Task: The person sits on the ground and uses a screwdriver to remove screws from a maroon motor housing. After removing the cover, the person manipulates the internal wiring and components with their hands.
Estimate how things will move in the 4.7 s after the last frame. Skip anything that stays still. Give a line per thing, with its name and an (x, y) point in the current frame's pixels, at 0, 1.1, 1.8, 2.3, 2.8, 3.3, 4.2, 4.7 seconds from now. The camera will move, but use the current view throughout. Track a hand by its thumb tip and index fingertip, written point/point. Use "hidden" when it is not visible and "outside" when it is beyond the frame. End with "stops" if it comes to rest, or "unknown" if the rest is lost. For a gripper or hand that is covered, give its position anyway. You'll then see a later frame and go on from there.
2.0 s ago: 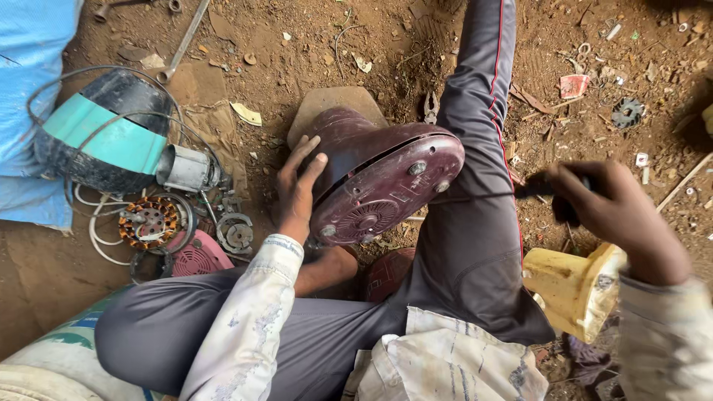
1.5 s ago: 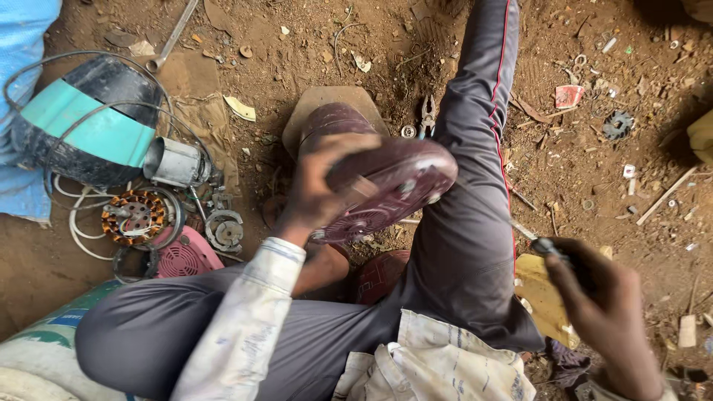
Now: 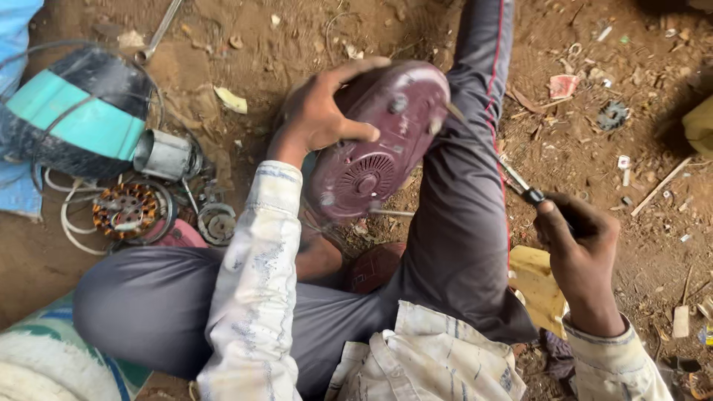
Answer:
maroon motor housing: (368, 139) (378, 150) (376, 148) (376, 148) (376, 148) (375, 146) (372, 146) (376, 140)
long screwdriver with black handle: (519, 184) (498, 172) (494, 174) (491, 174) (490, 170) (509, 153) (494, 166) (465, 165)
left hand: (378, 142)/(389, 62) (391, 158)/(404, 78) (390, 157)/(404, 77) (389, 155)/(404, 77) (389, 155)/(404, 77) (388, 155)/(402, 76) (400, 144)/(404, 72) (408, 138)/(403, 68)
right hand: (544, 208)/(536, 201) (539, 185)/(516, 202) (528, 192)/(533, 229) (530, 191)/(500, 203) (531, 188)/(509, 201) (559, 162)/(525, 182) (509, 197)/(505, 177) (482, 197)/(472, 168)

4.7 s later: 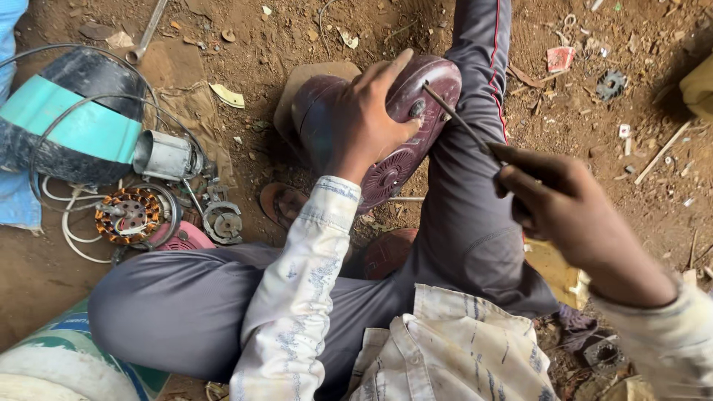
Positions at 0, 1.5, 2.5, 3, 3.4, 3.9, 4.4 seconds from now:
maroon motor housing: (384, 128) (383, 125) (332, 146) (346, 125) (357, 108) (369, 90) (356, 88)
long screwdriver with black handle: (481, 145) (474, 125) (466, 158) (474, 131) (481, 106) (492, 67) (452, 30)
left hand: (417, 122)/(408, 49) (413, 115)/(404, 46) (309, 134)/(309, 85) unknown
right hand: (502, 176)/(487, 148) (501, 166)/(494, 163) (467, 187)/(477, 163) (509, 217)/(520, 197) (544, 189)/(554, 174) (530, 85)/(535, 67) (475, 37)/(483, 21)

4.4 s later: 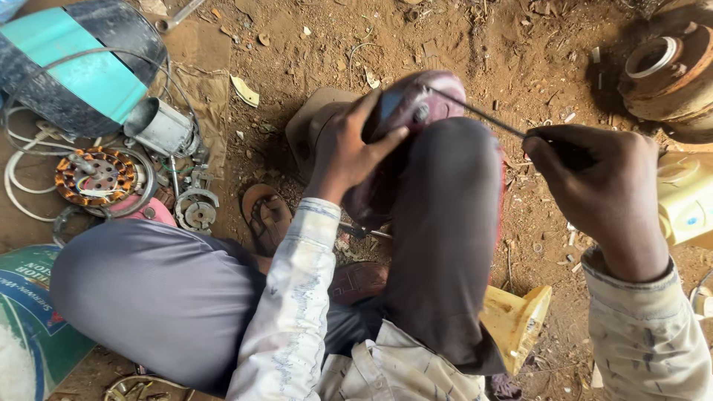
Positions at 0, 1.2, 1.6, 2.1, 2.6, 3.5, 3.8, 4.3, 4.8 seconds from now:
long screwdriver with black handle: (513, 130) (515, 149) (503, 158) (512, 150) (516, 146) (510, 127) (503, 140) (511, 135) (514, 130)
right hand: (533, 145)/(542, 134) (545, 159)/(541, 181) (529, 175)/(521, 179) (532, 171)/(520, 165) (550, 147)/(532, 167) (533, 144)/(533, 149) (535, 148)/(516, 165) (542, 143)/(525, 155) (552, 134)/(527, 146)

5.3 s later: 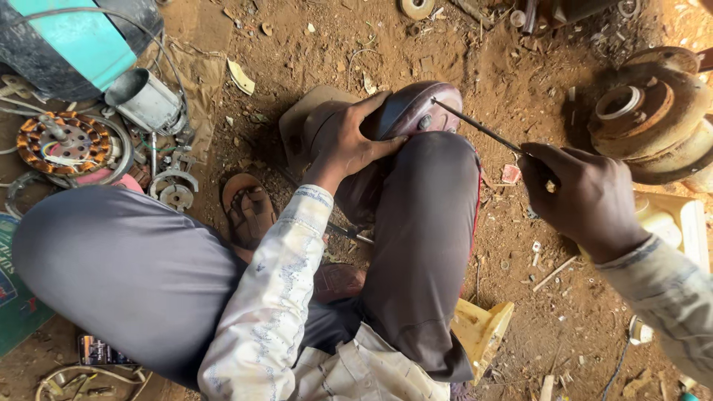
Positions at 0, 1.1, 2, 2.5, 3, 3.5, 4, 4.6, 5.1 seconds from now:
maroon motor housing: (381, 143) (383, 139) (384, 139) (383, 137) (386, 138) (384, 137) (387, 136) (388, 136) (396, 130)
long screwdriver with black handle: (507, 144) (509, 149) (520, 142) (507, 152) (499, 155) (507, 147) (515, 141) (509, 140) (461, 155)
right hand: (530, 165)/(529, 152) (524, 170)/(530, 166) (543, 153)/(555, 185) (522, 170)/(530, 185) (520, 171)/(504, 179) (524, 164)/(524, 157) (530, 165)/(524, 151) (526, 156)/(528, 169) (467, 199)/(477, 171)

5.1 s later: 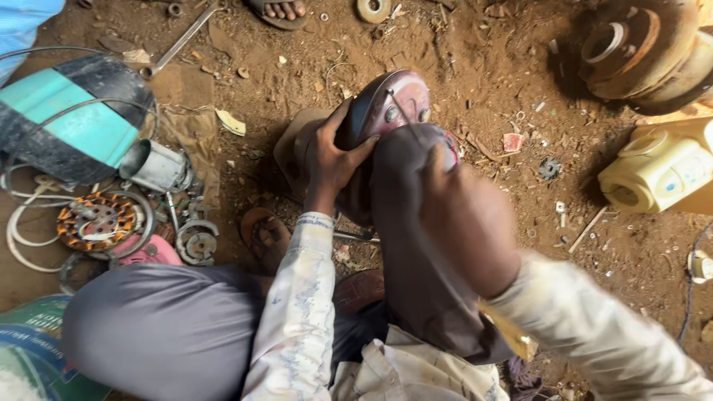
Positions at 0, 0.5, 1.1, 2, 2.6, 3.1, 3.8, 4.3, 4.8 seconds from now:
maroon motor housing: (365, 138) (364, 145) (358, 138) (364, 137) (371, 136) (365, 135) (351, 161) (355, 154) (353, 150)
long screwdriver with black handle: (423, 145) (468, 98) (406, 131) (460, 95) (440, 131) (457, 127) (371, 132) (368, 100) (400, 106)
left hand: (377, 140)/(356, 100) (379, 143)/(355, 102) (378, 132)/(357, 104) (406, 117)/(399, 61) (403, 117)/(394, 64) (400, 121)/(383, 66) (364, 145)/(352, 76) (360, 133)/(351, 69) (355, 132)/(348, 69)
right hand: (442, 183)/(444, 154) (489, 110)/(485, 108) (426, 157)/(432, 128) (493, 104)/(478, 106) (459, 161)/(455, 149) (481, 150)/(471, 144) (403, 155)/(419, 158) (399, 123)/(408, 126) (466, 123)/(423, 101)

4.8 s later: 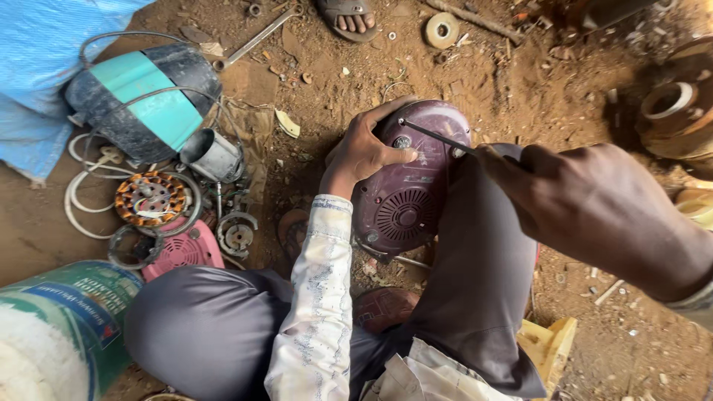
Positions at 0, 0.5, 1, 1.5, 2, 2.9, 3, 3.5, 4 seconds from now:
long screwdriver with black handle: (468, 150) (489, 164) (491, 166) (482, 160) (425, 102) (452, 143) (449, 147) (465, 139) (458, 69)
left hand: (412, 162)/(416, 101) (410, 169)/(400, 106) (418, 158)/(395, 106) (418, 155)/(395, 110) (418, 148)/(397, 115) (423, 138)/(384, 107) (422, 139)/(384, 110) (421, 138)/(384, 111) (424, 139)/(390, 109)
right hand: (532, 180)/(492, 151) (529, 191)/(516, 164) (519, 195)/(505, 171) (503, 177)/(484, 160) (455, 80)/(478, 95) (478, 164)/(473, 149) (469, 170)/(458, 145) (490, 157)/(476, 138) (480, 73)/(480, 70)

